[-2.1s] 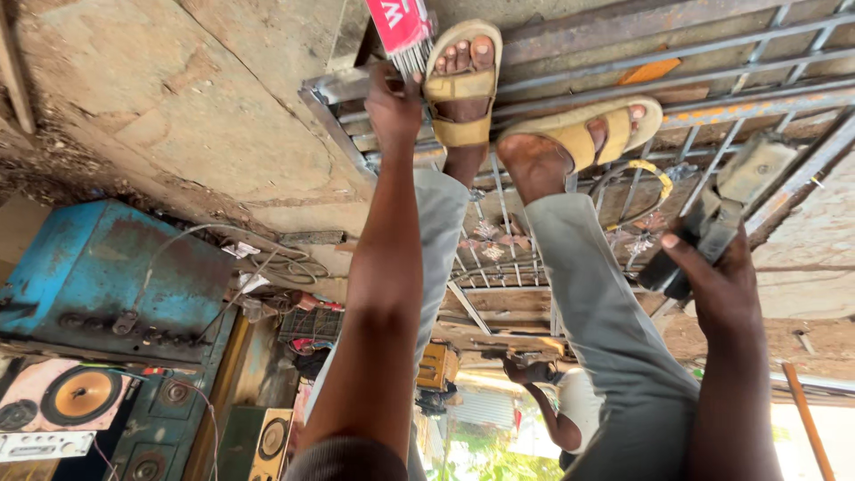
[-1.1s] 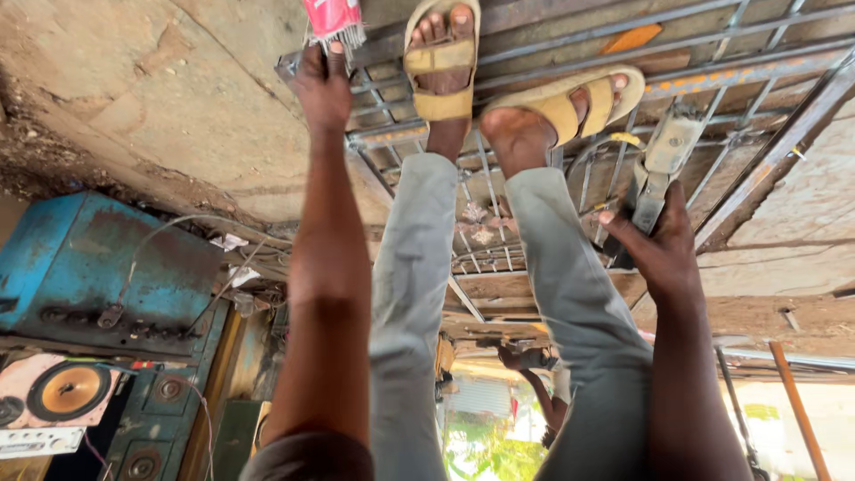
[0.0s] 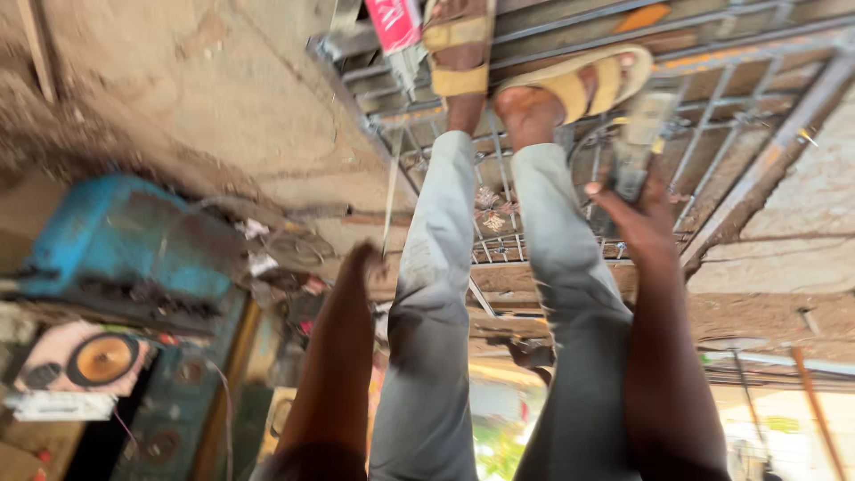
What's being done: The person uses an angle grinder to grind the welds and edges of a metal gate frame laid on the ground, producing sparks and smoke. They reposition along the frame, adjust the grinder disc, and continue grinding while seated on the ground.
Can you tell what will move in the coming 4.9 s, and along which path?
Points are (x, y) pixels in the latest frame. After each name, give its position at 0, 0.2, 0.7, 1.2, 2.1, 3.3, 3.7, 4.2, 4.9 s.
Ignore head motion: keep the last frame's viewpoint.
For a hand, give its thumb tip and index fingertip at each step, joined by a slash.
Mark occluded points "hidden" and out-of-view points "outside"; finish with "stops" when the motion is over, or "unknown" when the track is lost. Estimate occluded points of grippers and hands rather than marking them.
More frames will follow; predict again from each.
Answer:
welding electrode holder with black handle: (633, 158) (585, 176) (659, 219) (772, 236) (698, 152) (719, 68) (712, 38) (715, 53) (715, 90)
thin grey welding rod: (391, 194) (328, 175) (507, 199) (718, 115) outside hidden outside (814, 2) (791, 36)
left hand: (393, 238)/(386, 239) (349, 251)/(343, 253) (439, 222)/(449, 214) (659, 103)/(669, 101) outside (612, 38)/(631, 16) (599, 7)/outside (613, 18)/(634, 1) (646, 21)/outside
right hand: (593, 187)/(624, 147) (569, 227)/(583, 167) (617, 295)/(630, 206) (726, 287)/(720, 228) (648, 167)/(669, 157) (701, 23)/(698, 79) outside/(722, 46) (691, 11)/(708, 63) (704, 41)/(722, 76)

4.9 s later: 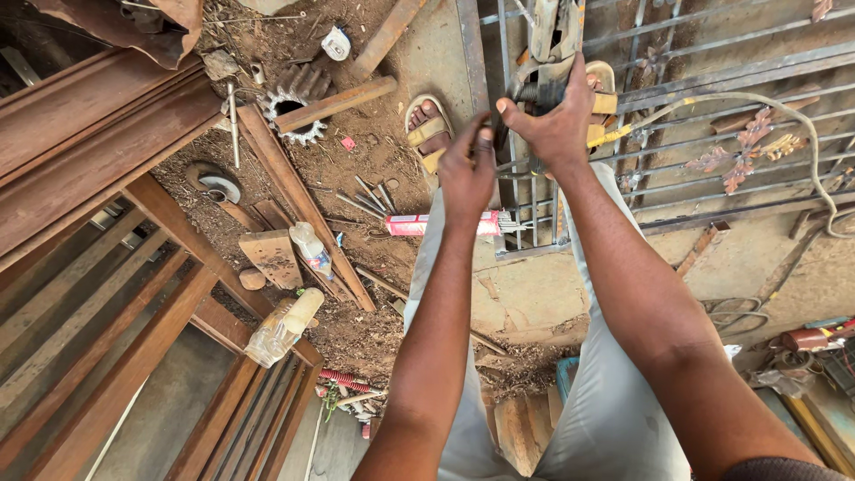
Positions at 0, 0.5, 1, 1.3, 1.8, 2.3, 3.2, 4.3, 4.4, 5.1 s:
welding electrode holder with black handle: (552, 60) (554, 71) (666, 91) (612, 93) (540, 101) (554, 89) (586, 76) (521, 71) stops
thin grey welding rod: (522, 11) (528, 22) (374, 102) (280, 151) (441, 54) (383, 59) hidden hidden hidden hidden
left hand: (485, 132)/(482, 113) (494, 43)/(485, 2) unknown
right hand: (498, 102)/(547, 49) (504, 108)/(555, 60) (650, 107)/(653, 84) (643, 102)/(592, 91) (574, 138)/(523, 107) (542, 147)/(540, 102) (530, 127)/(586, 64) (478, 108)/(524, 65) (477, 108)/(522, 65) (476, 107)/(522, 74)

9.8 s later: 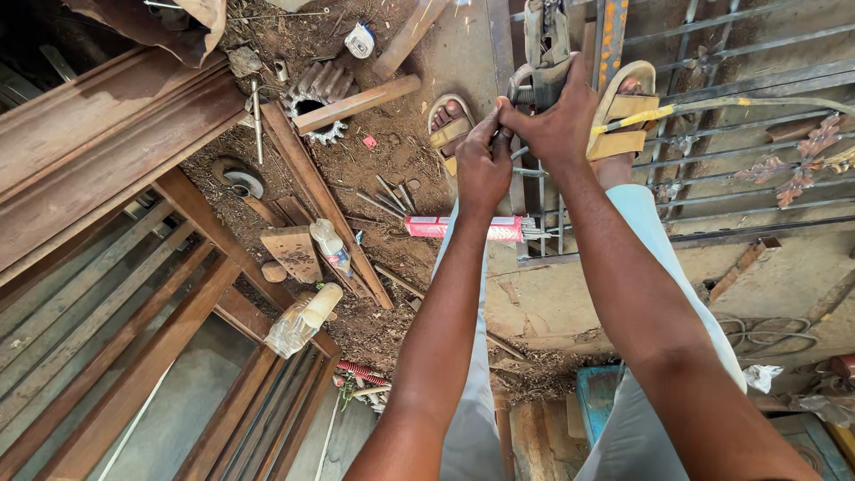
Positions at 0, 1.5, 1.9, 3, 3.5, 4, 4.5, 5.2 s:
right hand: (498, 101)/(557, 60) (499, 104)/(553, 55) (500, 99)/(554, 61) (497, 99)/(551, 64) (500, 95)/(556, 53) (500, 94)/(560, 47) (499, 90)/(569, 31) (498, 88)/(559, 43)

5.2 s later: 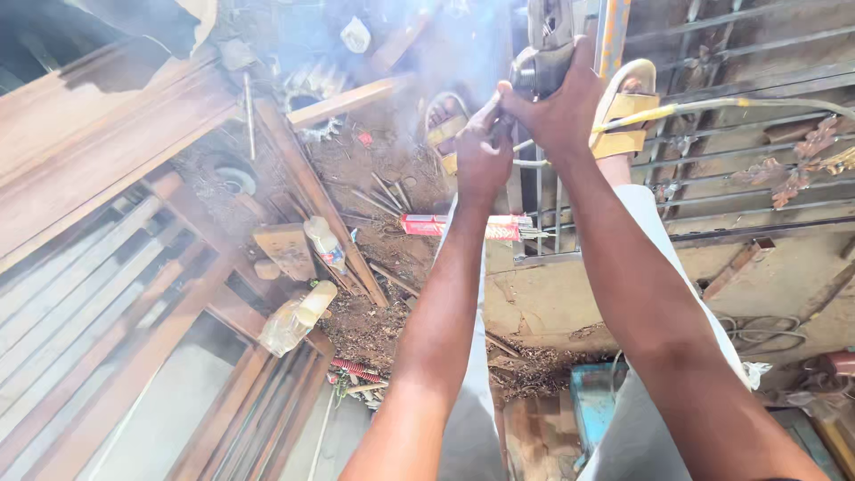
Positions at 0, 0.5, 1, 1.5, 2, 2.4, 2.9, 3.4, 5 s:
welding electrode holder with black handle: (549, 48) (548, 49) (550, 50) (548, 49) (554, 44) (557, 50) (600, 160) outside hidden
thin grey welding rod: hidden hidden hidden hidden hidden hidden (605, 14) outside hidden
left hand: (508, 113)/(501, 85) (507, 113)/(499, 87) (506, 110)/(500, 84) (508, 113)/(501, 86) (508, 109)/(501, 82) (509, 111)/(501, 82) (535, 230)/(533, 203) (338, 240)/(337, 219) (270, 341)/(271, 310)
right hand: (498, 86)/(560, 41) (496, 80)/(558, 33) (492, 77)/(554, 25) (495, 84)/(559, 37) (493, 74)/(558, 29) (493, 78)/(570, 12) (550, 188)/(637, 137) (795, 366)/(854, 382) unknown

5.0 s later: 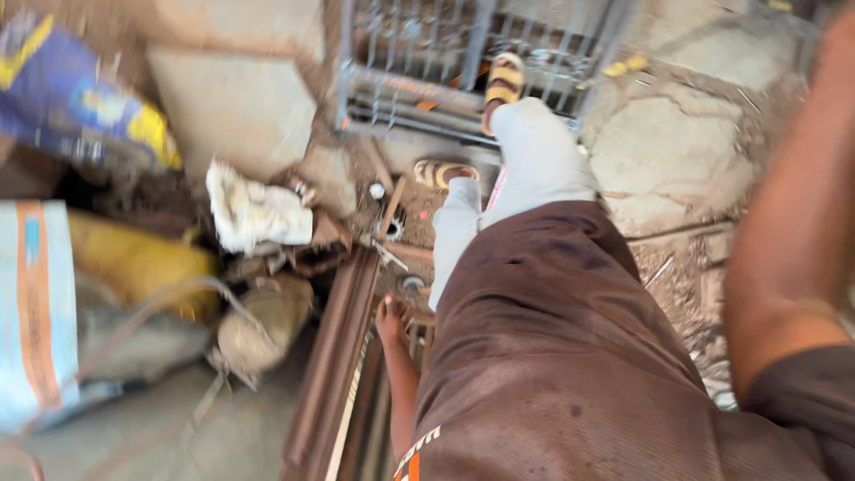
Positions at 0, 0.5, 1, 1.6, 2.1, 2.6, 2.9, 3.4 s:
welding electrode holder with black handle: hidden (690, 36) (640, 160) (584, 258) (563, 232) outside outside (514, 114)
thin grey welding rod: hidden hidden hidden (644, 201) (604, 166) (578, 113) (558, 75) outside
left hand: (388, 286)/(392, 282) (448, 313)/(441, 306) (333, 296)/(338, 292) (304, 231)/(310, 227) (327, 230)/(330, 226) (354, 197)/(358, 192) (363, 204)/(362, 199) (486, 142)/(475, 89)

